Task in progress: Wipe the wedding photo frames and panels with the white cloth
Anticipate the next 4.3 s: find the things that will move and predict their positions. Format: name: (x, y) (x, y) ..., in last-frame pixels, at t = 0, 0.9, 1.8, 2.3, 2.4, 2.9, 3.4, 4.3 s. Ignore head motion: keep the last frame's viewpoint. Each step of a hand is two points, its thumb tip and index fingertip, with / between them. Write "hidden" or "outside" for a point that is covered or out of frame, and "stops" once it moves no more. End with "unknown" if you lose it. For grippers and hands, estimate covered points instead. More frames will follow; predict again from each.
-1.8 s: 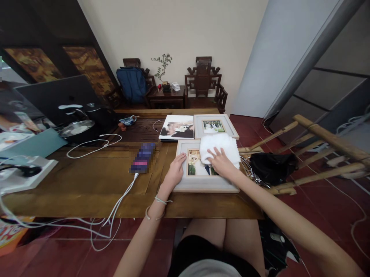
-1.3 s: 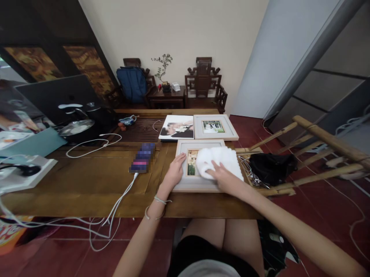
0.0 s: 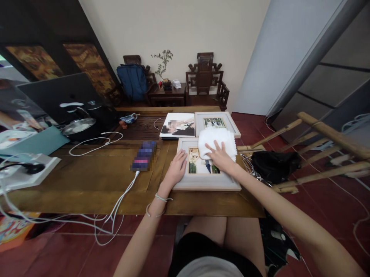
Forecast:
white cloth: (217, 144) (216, 141) (208, 139) (214, 169) (221, 168) (221, 172) (237, 146) (235, 144)
right hand: (217, 158)/(206, 154) (216, 154)/(205, 152) (204, 152)/(195, 147) (212, 187)/(202, 187) (217, 187)/(207, 186) (209, 187)/(205, 187) (232, 157)/(222, 155) (230, 153)/(222, 154)

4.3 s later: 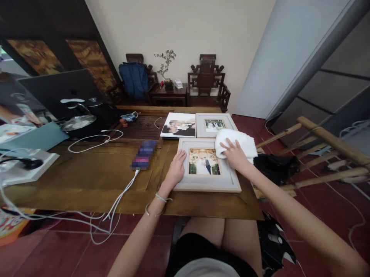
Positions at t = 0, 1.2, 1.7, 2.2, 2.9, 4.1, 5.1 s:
white cloth: (235, 145) (234, 176) (221, 154) (219, 159) (220, 182) (211, 154) (201, 146)
right hand: (230, 154)/(222, 155) (250, 191)/(224, 187) (219, 168)/(210, 164) (221, 175)/(205, 168) (220, 204)/(204, 195) (208, 167)/(198, 162) (192, 159)/(186, 155)

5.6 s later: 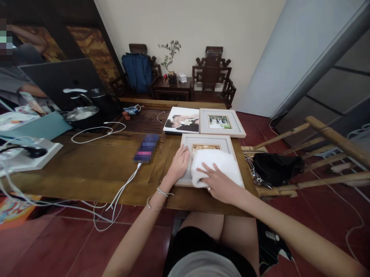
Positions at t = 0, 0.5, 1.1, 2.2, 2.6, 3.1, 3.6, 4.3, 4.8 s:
white cloth: (216, 168) (208, 166) (245, 156) (237, 148) (224, 161) (227, 162) (221, 145) (221, 175) (218, 145)
right hand: (212, 187)/(200, 185) (203, 184)/(192, 182) (240, 172)/(230, 168) (236, 161)/(224, 157) (235, 176)/(214, 171) (225, 177)/(213, 173) (220, 159)/(208, 153) (220, 192)/(205, 186) (214, 158)/(204, 154)

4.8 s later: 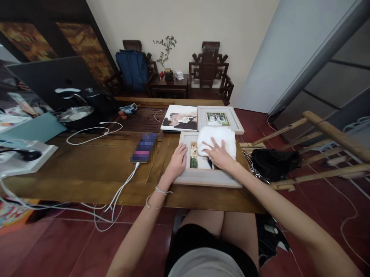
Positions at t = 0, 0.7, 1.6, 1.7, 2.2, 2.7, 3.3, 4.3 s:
white cloth: (216, 142) (215, 135) (200, 138) (199, 137) (200, 168) (205, 155) (216, 166) (221, 133)
left hand: (186, 155)/(190, 148) (186, 155)/(190, 148) (187, 152)/(185, 139) (187, 152)/(184, 138) (177, 148)/(186, 141) (181, 150)/(188, 142) (187, 153)/(191, 148) (189, 155)/(192, 149)
right hand: (212, 155)/(202, 152) (211, 147)/(201, 142) (191, 149)/(184, 143) (190, 148)/(182, 141) (197, 188)/(185, 186) (192, 169)/(186, 164) (209, 183)/(198, 181) (216, 143)/(206, 139)

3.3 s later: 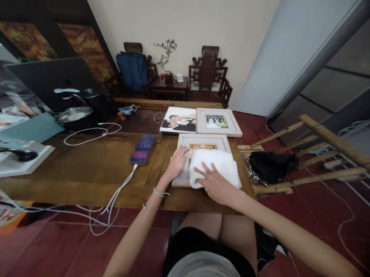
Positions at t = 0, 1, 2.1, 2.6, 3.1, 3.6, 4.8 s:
white cloth: (214, 168) (219, 135) (235, 171) (222, 150) (219, 155) (218, 155) (213, 177)
right hand: (207, 185)/(196, 183) (214, 145)/(205, 141) (249, 184)/(227, 181) (218, 162)/(209, 159) (220, 171)/(205, 165) (212, 170)/(204, 165) (207, 197)/(196, 195)

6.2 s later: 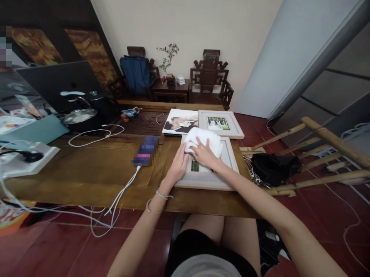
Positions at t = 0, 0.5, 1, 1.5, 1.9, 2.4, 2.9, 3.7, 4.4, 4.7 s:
white cloth: (202, 143) (203, 163) (204, 145) (240, 146) (241, 169) (231, 153) (227, 163) (232, 181) (244, 172) (231, 165)
left hand: (188, 155)/(187, 144) (181, 153)/(183, 142) (187, 156)/(189, 148) (184, 157)/(190, 151) (186, 158)/(191, 150) stops
right hand: (193, 153)/(187, 149) (196, 181)/(188, 179) (198, 157)/(190, 154) (235, 156)/(226, 155) (240, 182)/(226, 179) (230, 167)/(218, 164) (227, 178)/(212, 172) (232, 198)/(215, 194) (233, 186)/(224, 183) (224, 180)/(215, 179)

